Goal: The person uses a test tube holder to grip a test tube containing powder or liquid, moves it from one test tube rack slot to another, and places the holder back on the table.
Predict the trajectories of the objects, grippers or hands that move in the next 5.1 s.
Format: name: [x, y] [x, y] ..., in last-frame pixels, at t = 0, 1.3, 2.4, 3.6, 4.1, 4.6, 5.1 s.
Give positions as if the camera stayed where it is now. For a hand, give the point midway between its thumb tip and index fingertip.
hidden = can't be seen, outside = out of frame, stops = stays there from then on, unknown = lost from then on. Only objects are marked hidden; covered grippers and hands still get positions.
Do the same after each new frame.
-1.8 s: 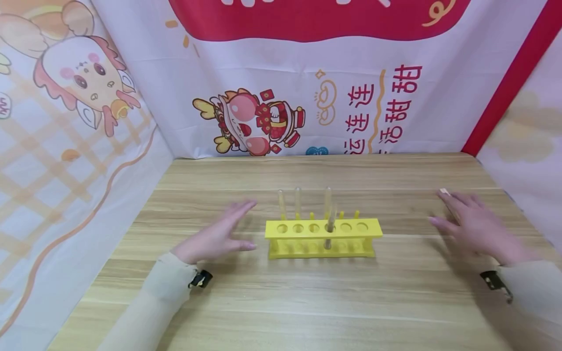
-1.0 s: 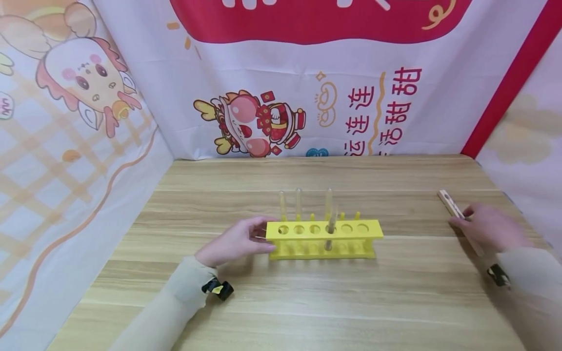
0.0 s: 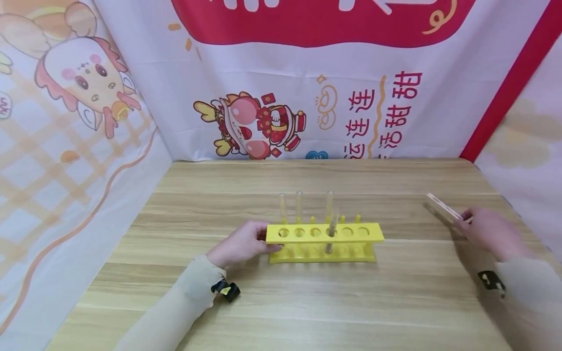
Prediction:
wooden test tube holder: [453, 213] [387, 204] [360, 211] [352, 228] [351, 229] [350, 229] [352, 222]
right hand: [452, 222] [396, 213] [370, 218] [361, 233] [360, 233] [359, 233] [362, 227]

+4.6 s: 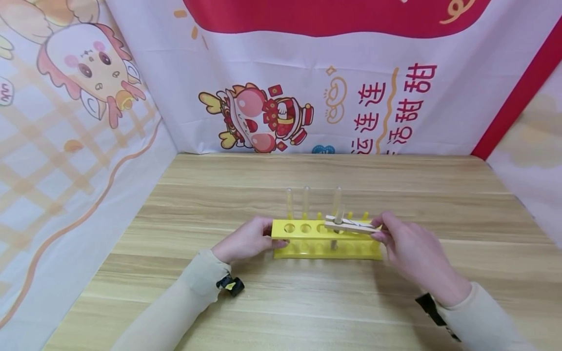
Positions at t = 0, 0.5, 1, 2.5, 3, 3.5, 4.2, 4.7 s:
wooden test tube holder: [358, 226] [362, 220] [371, 209] [394, 203] [390, 209] [386, 214] [381, 222] [379, 226]
glass test tube with dark powder: [337, 227] [340, 222] [345, 211] [365, 204] [364, 210] [362, 214] [358, 222] [357, 227]
right hand: [367, 230] [371, 224] [380, 217] [406, 212] [402, 217] [397, 221] [392, 228] [389, 231]

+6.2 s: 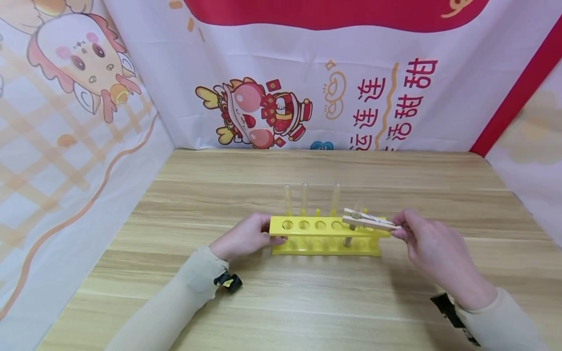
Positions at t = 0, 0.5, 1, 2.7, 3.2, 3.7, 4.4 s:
wooden test tube holder: [377, 221] [381, 215] [387, 206] [416, 192] [424, 194] [436, 198] [449, 202]
right hand: [387, 228] [393, 222] [401, 214] [424, 200] [427, 204] [435, 208] [446, 210]

